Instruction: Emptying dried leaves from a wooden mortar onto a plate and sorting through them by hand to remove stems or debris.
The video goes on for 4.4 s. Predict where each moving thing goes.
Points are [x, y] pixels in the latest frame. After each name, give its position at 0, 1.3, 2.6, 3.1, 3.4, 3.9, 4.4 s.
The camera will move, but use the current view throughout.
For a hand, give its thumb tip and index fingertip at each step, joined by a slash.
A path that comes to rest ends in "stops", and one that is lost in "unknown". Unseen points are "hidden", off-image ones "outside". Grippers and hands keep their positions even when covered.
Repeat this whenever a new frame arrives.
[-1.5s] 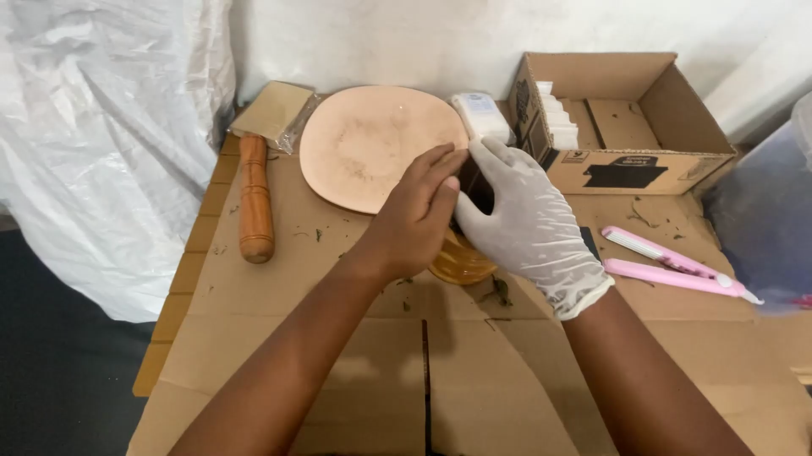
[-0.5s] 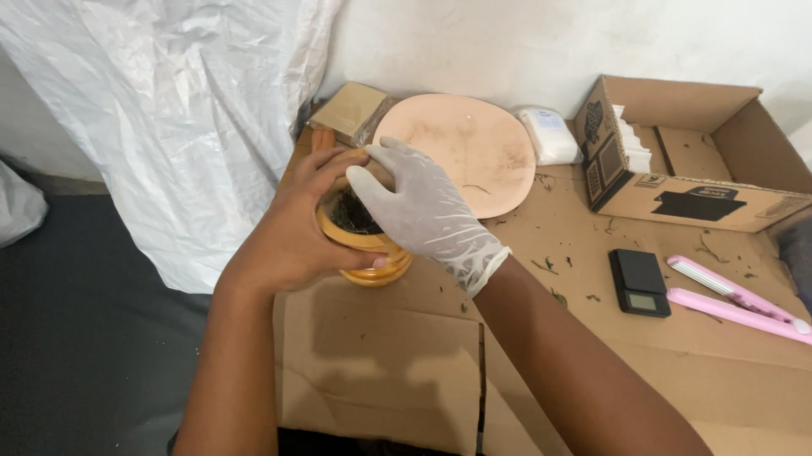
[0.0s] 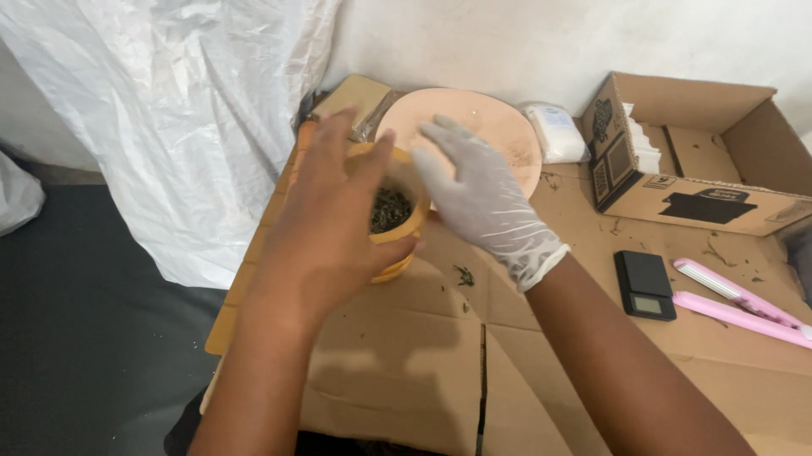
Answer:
yellow wooden mortar: [384, 218] [384, 218] [366, 218] [368, 215] [368, 213] [372, 213] [374, 212]
pale pink plate: [459, 149] [506, 225] [511, 229] stops
large clump of dried leaves: [388, 209] [388, 209] [388, 209] [388, 209] [388, 209] [367, 215] [363, 215]
left hand: [415, 240]/[388, 137] [506, 322]/[504, 242] [374, 228]/[330, 135] [408, 256]/[318, 143] [410, 255]/[321, 138] [414, 258]/[328, 143] [414, 256]/[333, 143]
right hand: [418, 149]/[420, 125] [559, 309]/[538, 278] [363, 208]/[342, 197] [387, 232]/[387, 219] [385, 226]/[385, 215] stops

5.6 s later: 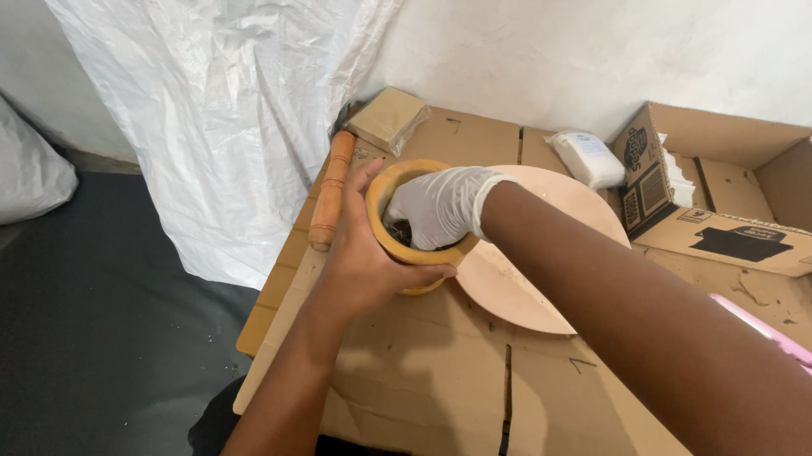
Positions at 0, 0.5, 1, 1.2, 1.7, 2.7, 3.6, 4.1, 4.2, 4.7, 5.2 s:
large clump of dried leaves: [401, 231] [414, 217] [453, 171] [522, 159] [552, 227] [535, 249] stops
left hand: [452, 274]/[379, 161] [452, 269]/[377, 156] [451, 270]/[377, 158] [451, 268]/[377, 159] [452, 267]/[373, 160] [452, 268]/[373, 159] [453, 268]/[372, 156] [450, 268]/[371, 156] [450, 268]/[370, 156] [451, 280]/[348, 150] [463, 285]/[407, 175]
right hand: [406, 236]/[405, 234] [426, 222]/[417, 227] [441, 183]/[427, 178] [496, 169]/[481, 166] [528, 224]/[519, 183] [518, 228]/[523, 205] [523, 204]/[530, 218] [526, 216]/[532, 218] [552, 202]/[520, 207] [430, 214]/[428, 237] [395, 216]/[390, 231]

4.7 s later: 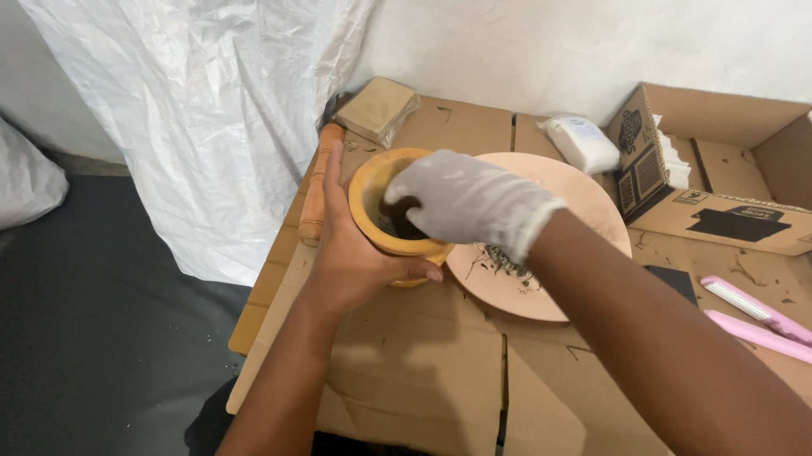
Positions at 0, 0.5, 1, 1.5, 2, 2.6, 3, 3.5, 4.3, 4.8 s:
yellow wooden mortar: [403, 213] [410, 216] [417, 212] [421, 212] [420, 211] [423, 216] [422, 213] [421, 214] [422, 214] [423, 204]
small clump of dried leaves: hidden hidden hidden hidden [414, 224] [419, 203] [499, 142] [520, 185] hidden hidden
left hand: [440, 272]/[331, 143] [452, 277]/[393, 166] [457, 275]/[384, 162] [457, 279]/[385, 159] [460, 273]/[387, 157] [456, 269]/[381, 157] [448, 267]/[385, 162] [449, 265]/[393, 160] [452, 269]/[388, 162] [456, 264]/[373, 151]
right hand: [417, 205]/[416, 229] [382, 209]/[378, 225] [399, 223]/[388, 231] [397, 226]/[383, 227] [407, 243]/[388, 237] [413, 224]/[392, 204] [497, 151]/[486, 145] [514, 195]/[501, 201] [492, 151]/[483, 165] [495, 203]/[451, 204]

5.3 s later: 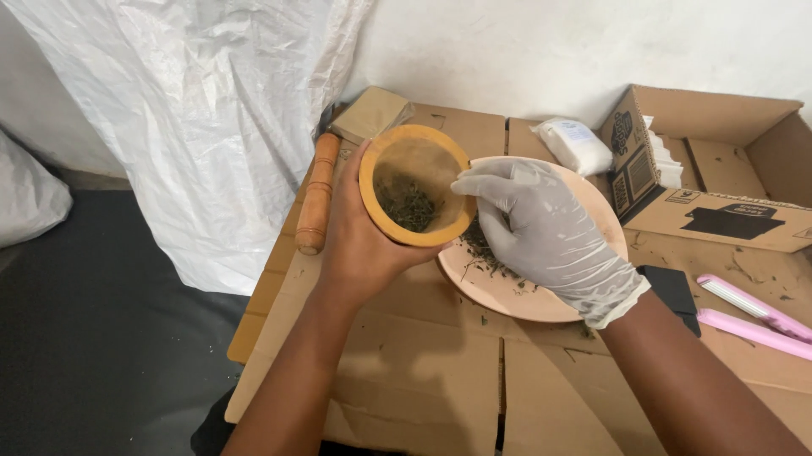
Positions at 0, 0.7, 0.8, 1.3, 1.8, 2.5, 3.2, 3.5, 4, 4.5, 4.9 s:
yellow wooden mortar: [416, 187] [422, 180] [430, 176] [474, 155] [444, 149] [495, 140] [460, 148] [465, 161] [461, 164] [422, 167] [409, 160]
left hand: [454, 242]/[368, 142] [459, 234]/[382, 133] [462, 228]/[401, 125] [498, 190]/[533, 196] [461, 174]/[474, 132] [517, 175]/[554, 182] [470, 179]/[467, 134] [469, 187]/[482, 152] [458, 185]/[479, 163] [464, 211]/[375, 129] [464, 207]/[365, 120]
right hand: [490, 196]/[457, 186] [472, 204]/[460, 195] [492, 201]/[465, 189] [525, 222]/[515, 198] [522, 226]/[511, 195] [519, 222]/[508, 206] [512, 229]/[488, 211] [507, 234]/[492, 230] [508, 243]/[495, 239] [486, 236]/[486, 228] [465, 196]/[458, 164]

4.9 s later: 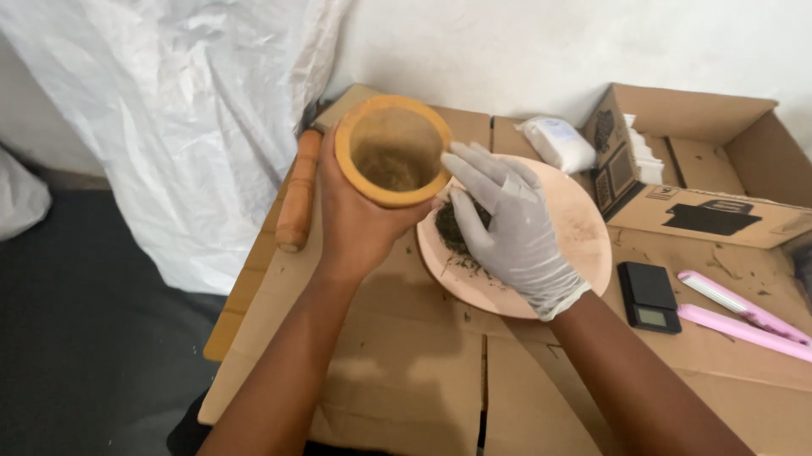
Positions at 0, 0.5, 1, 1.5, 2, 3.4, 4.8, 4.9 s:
yellow wooden mortar: [392, 155] [363, 165] stops
left hand: [447, 202]/[347, 114] [410, 182]/[303, 121] [427, 180]/[400, 128] [477, 232]/[484, 194] [481, 259]/[478, 233] [483, 209]/[484, 182] [501, 271]/[498, 266] [497, 262]/[499, 256]
right hand: [449, 191]/[442, 159] [406, 184]/[389, 154] [438, 186]/[424, 145] [537, 234]/[525, 198] [535, 255]/[529, 223] [543, 260]/[537, 221] [539, 286]/[535, 278] [543, 274]/[538, 264]

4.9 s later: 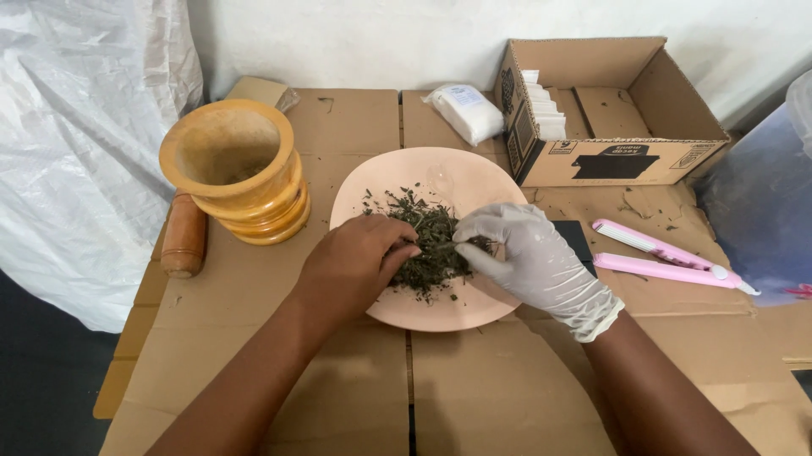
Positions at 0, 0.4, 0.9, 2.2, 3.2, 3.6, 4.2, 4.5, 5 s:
thin dried stem: hidden hidden [442, 215] [445, 225] [451, 199] [422, 175] stops
left hand: [409, 247]/[412, 240] [416, 236]/[422, 214] [420, 229]/[429, 213] [419, 228]/[431, 220] [404, 241]/[403, 234] [402, 236]/[404, 232] [400, 229]/[403, 224] [405, 227]/[409, 223] [398, 239]/[407, 207]
right hand: [459, 250]/[453, 241] [456, 218]/[447, 214] [446, 221]/[439, 209] [446, 226]/[439, 214] [477, 223]/[451, 215] [469, 195]/[446, 188] [456, 182]/[428, 174] [445, 231]/[427, 214] [434, 238]/[429, 229]

